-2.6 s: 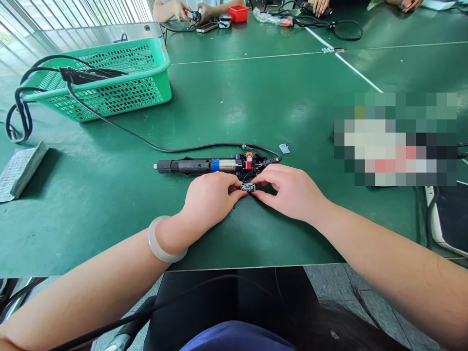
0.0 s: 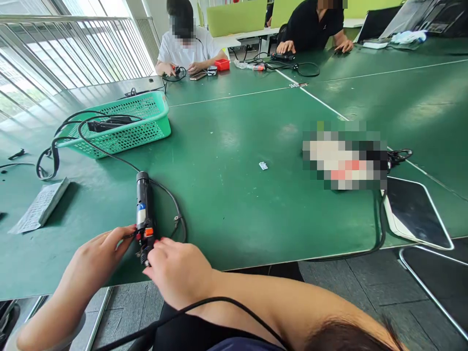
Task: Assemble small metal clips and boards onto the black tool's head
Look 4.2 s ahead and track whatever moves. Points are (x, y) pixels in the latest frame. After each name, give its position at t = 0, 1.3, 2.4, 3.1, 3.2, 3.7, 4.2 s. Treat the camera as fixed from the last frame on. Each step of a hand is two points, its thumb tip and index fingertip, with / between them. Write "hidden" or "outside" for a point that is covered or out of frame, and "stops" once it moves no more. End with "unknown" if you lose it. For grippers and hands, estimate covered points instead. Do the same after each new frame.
black electric screwdriver with cable: (144, 214) (134, 216) (150, 205) (201, 189) stops
small gray-blue board: hidden hidden (151, 232) (194, 223) (168, 227) (216, 238) (230, 213)
small metal clip: hidden hidden (157, 232) (205, 227) (205, 225) hidden hidden
right hand: (145, 270)/(152, 260) (133, 272)/(139, 264) (182, 224)/(183, 225) (248, 182)/(249, 183) (248, 181)/(248, 183) (248, 183)/(246, 182) (250, 180)/(248, 181)

